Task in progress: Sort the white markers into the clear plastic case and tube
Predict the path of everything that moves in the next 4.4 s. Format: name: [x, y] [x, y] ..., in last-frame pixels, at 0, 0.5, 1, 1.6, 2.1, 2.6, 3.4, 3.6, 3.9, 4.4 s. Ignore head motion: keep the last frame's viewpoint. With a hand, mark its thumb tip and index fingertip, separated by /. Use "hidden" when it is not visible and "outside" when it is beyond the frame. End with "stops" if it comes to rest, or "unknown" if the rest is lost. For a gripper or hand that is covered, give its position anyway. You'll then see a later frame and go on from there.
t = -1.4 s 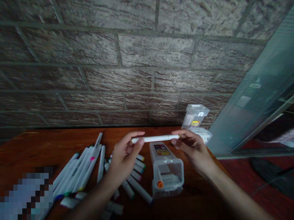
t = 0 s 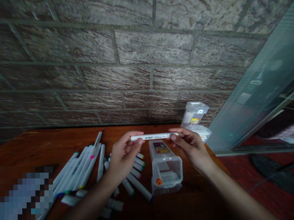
left hand: [142, 138]/[143, 135] [141, 137]/[144, 135] [144, 139]/[144, 135] [144, 139]/[145, 135] [137, 135]/[144, 134] [140, 136]/[145, 134] [142, 138]/[145, 136] [141, 137]/[145, 136] [141, 137]/[146, 136] [138, 137]/[144, 134]

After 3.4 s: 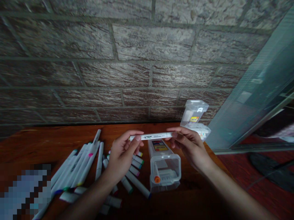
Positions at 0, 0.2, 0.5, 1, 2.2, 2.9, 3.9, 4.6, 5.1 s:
right hand: [172, 134]/[168, 131] [169, 136]/[166, 131] [168, 137]/[166, 132] [172, 132]/[167, 132] [168, 138]/[166, 132] [166, 142]/[166, 132] [166, 140]/[166, 136] [170, 135]/[167, 132] [173, 132]/[167, 131]

